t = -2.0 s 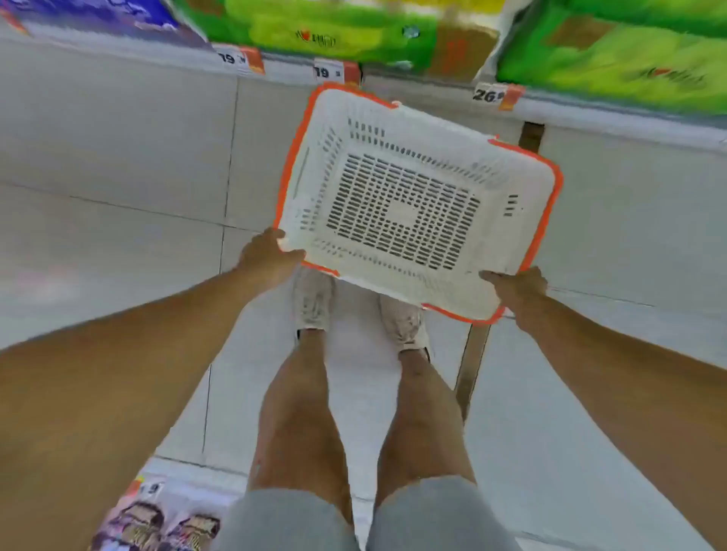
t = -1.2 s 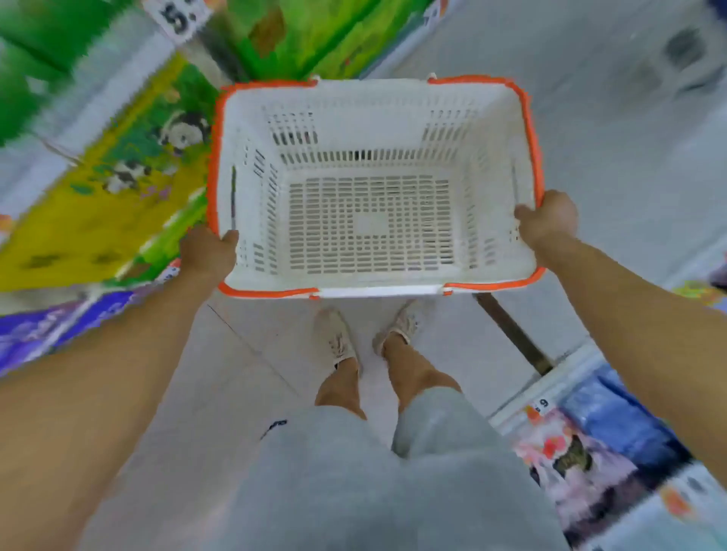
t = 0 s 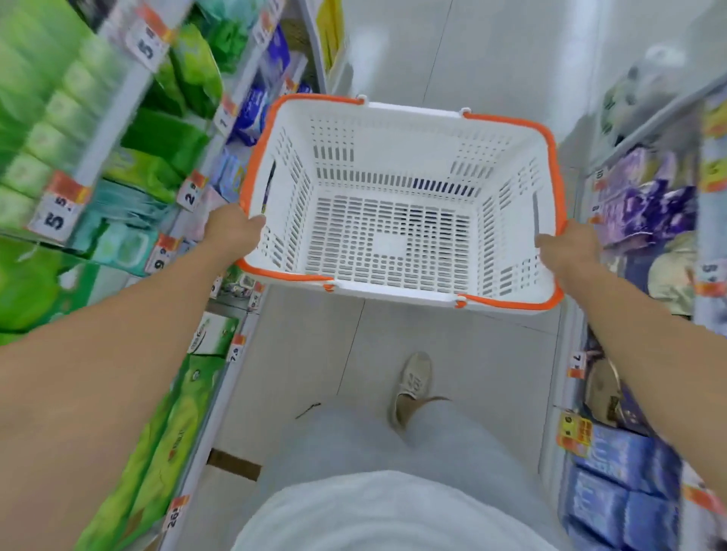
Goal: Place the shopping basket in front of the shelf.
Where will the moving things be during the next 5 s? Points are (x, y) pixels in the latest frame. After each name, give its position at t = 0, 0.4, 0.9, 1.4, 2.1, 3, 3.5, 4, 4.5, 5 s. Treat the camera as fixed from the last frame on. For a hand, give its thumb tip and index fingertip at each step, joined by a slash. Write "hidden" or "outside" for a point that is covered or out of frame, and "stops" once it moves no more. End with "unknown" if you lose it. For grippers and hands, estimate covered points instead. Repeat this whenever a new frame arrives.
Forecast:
white shopping basket with orange handles: (398, 207) (377, 106) (342, 119) (329, 231) (309, 236) (294, 206) (333, 79) (352, 101) (349, 111) (334, 150)
white shopping basket with orange handles: hidden hidden hidden hidden (308, 262) (308, 262) (308, 262) (308, 262) (312, 250) (294, 272)
left hand: (262, 216)/(245, 232) (271, 146)/(256, 161) (285, 187)/(285, 197) (317, 293)/(319, 302) (310, 321)/(305, 324) (287, 290)/(294, 296) (309, 155)/(315, 165) (343, 152)/(340, 162) (334, 184)/(315, 197) (317, 211)/(305, 218)
right hand: (545, 242)/(545, 235) (498, 97)/(502, 95) (416, 59)/(418, 58) (357, 175)/(360, 174) (323, 180)/(326, 181) (305, 132)/(318, 132) (361, 15)/(367, 14) (370, 61)/(374, 59) (336, 155)/(332, 151) (322, 212)/(310, 200)

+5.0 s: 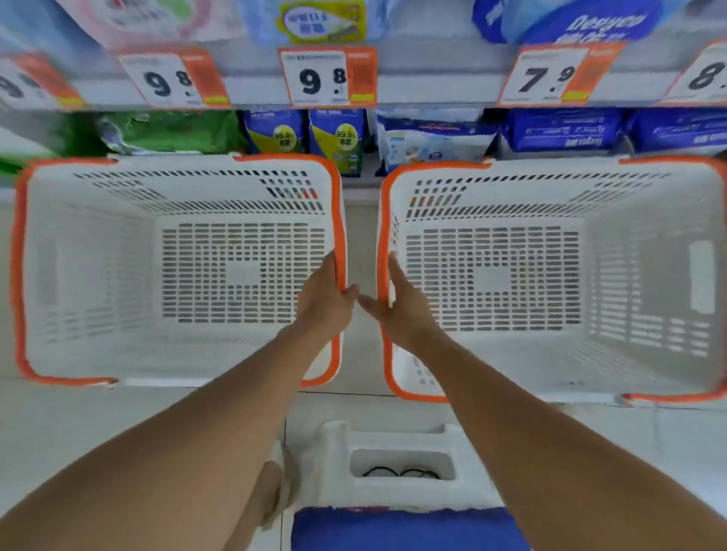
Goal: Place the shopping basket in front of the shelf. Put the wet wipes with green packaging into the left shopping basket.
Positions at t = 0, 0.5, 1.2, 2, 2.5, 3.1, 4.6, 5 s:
white shopping basket with orange handles: (545, 282) (573, 291) (606, 223) stops
white shopping basket with orange handles: (187, 273) (243, 303) hidden hidden hidden hidden hidden hidden
left hand: (361, 278)/(342, 249) (403, 241)/(398, 243) outside unknown
right hand: (360, 293)/(393, 248) (408, 226)/(429, 192) (688, 88)/(654, 95) unknown

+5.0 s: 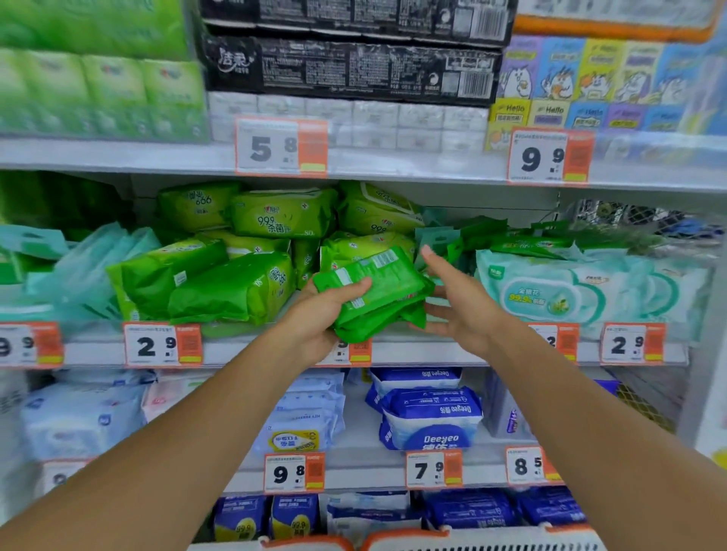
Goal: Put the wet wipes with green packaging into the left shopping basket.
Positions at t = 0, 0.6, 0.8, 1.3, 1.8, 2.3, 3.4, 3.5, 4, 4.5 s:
small green wet wipes packet: (384, 309) (390, 272) (418, 260) (394, 345) (348, 358) outside stops
small green wet wipes packet: (369, 282) (313, 269) (301, 262) (298, 334) (245, 312) (182, 437) (218, 458) outside stops
large green wet wipes pack with white lid: (363, 250) (363, 250) (363, 250) (363, 250) (363, 250) (363, 250) (363, 250) (363, 250) (353, 268) (346, 277)
left hand: (374, 284)/(369, 272) (296, 262)/(310, 266) (285, 254)/(295, 257) (271, 294)/(306, 308) (267, 334)/(244, 307) (203, 424)/(211, 398) (131, 310)/(143, 311) (178, 320)/(180, 305) (329, 290)/(308, 260) (350, 288)/(309, 261)
right hand: (414, 255)/(412, 273) (395, 286)/(403, 288) (435, 251)/(426, 248) (391, 307)/(370, 317) (347, 321)/(324, 330) (218, 472)/(242, 422) (229, 437)/(227, 453) (257, 412)/(272, 427) (393, 287)/(379, 219) (378, 289)/(394, 231)

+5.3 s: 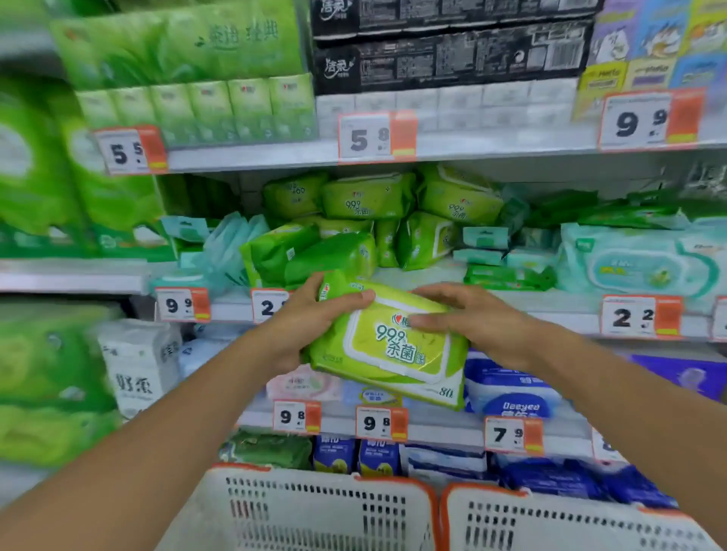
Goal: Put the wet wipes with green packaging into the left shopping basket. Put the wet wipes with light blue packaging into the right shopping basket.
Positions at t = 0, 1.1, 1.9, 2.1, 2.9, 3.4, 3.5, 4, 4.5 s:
large green wet wipes pack with white lid: (389, 341) hidden hidden hidden outside hidden hidden hidden hidden
large green wet wipes pack with white lid: (332, 259) (336, 262) (455, 213) (427, 248) (330, 535) hidden hidden hidden hidden
light blue wet wipes pack: (636, 264) (636, 264) (636, 264) (636, 264) (636, 264) (636, 264) (636, 264) (640, 259) (545, 233)
left hand: (374, 301)/(358, 284) (328, 297)/(316, 238) (444, 275)/(427, 164) (444, 246)/(421, 208) (280, 471)/(282, 474) (497, 274)/(492, 265) (576, 282)/(547, 251) (594, 276)/(581, 245) (508, 230)/(486, 204)
right hand: (408, 329)/(407, 305) (362, 254)/(360, 245) (503, 190)/(497, 197) (484, 150)/(461, 175) (344, 528)/(336, 483) (546, 255)/(559, 235) (629, 252)/(675, 218) (667, 276)/outside (599, 243)/(617, 217)

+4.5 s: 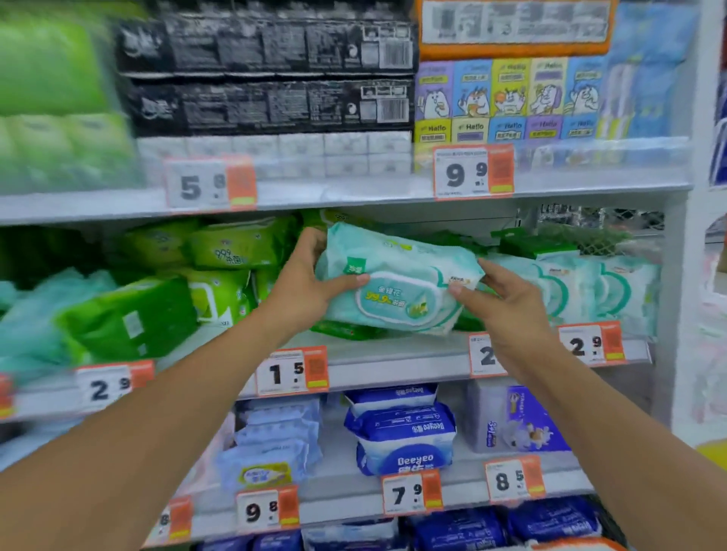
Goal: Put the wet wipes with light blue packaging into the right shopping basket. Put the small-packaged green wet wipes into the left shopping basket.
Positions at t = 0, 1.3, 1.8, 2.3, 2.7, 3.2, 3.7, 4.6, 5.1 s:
light blue wet wipes pack: (398, 282) hidden hidden hidden hidden hidden outside hidden hidden
light blue wet wipes pack: (534, 286) (534, 286) (555, 284) (532, 286) (569, 280) (508, 352) outside hidden hidden
small green wet wipes packet: hidden (479, 321) (479, 321) (479, 321) (479, 321) (479, 321) (479, 321) (458, 320) (428, 330)
small green wet wipes packet: hidden hidden (550, 243) (550, 243) (550, 243) (550, 243) (550, 243) (511, 305) (511, 310)
left hand: (364, 280)/(339, 255) (473, 300)/(471, 301) (520, 302)/(483, 275) (477, 313)/(454, 284) (483, 283)/(438, 265) (457, 351)/(431, 302) outside (479, 324)/(435, 300) (464, 331)/(429, 300)
right hand: (450, 288)/(466, 260) (519, 290)/(529, 280) (548, 295)/(635, 267) (498, 293)/(528, 287) (566, 276)/(606, 259) (550, 336)/(502, 314) outside (493, 315)/(530, 291) (497, 320)/(503, 308)

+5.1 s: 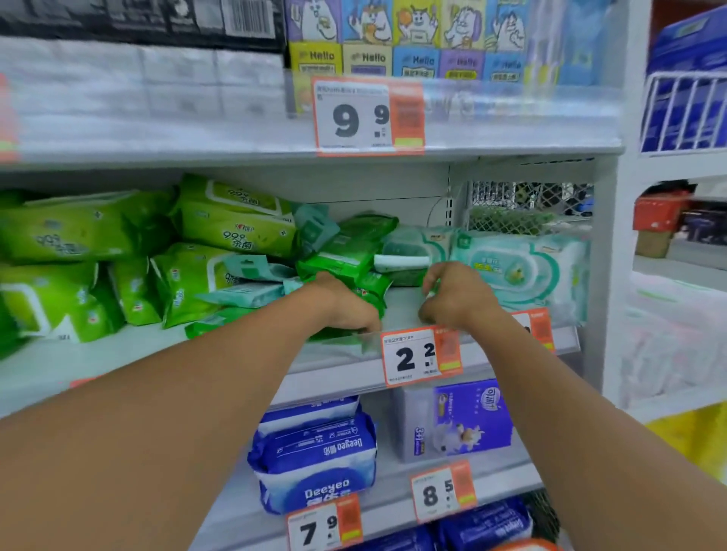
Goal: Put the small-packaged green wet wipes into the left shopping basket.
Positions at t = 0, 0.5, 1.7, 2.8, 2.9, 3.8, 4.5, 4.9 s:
small green wet wipes packet: (338, 329) (231, 274) hidden hidden hidden hidden hidden hidden
small green wet wipes packet: (432, 301) (331, 253) hidden hidden hidden hidden hidden hidden
small green wet wipes packet: (346, 275) (346, 275) (346, 275) (284, 277) (276, 285) (195, 340) (147, 315) (16, 369)
small green wet wipes packet: hidden hidden (322, 324) (341, 281) (333, 277) (209, 300) (155, 318) outside
small green wet wipes packet: hidden hidden hidden (429, 293) (429, 293) (429, 293) (404, 290) (153, 350)
left hand: (378, 330)/(340, 293) (225, 252)/(271, 270) outside (278, 259)/(257, 242) (263, 268)/(250, 246) (199, 339)/(202, 307) (193, 340)/(160, 301) (57, 355)/(46, 334)
right hand: (419, 313)/(426, 298) (370, 245)/(357, 238) outside/(51, 545) (337, 328)/(369, 288) (340, 304)/(365, 299) (237, 288)/(228, 292) (383, 279)/(405, 292) (166, 367)/(142, 350)

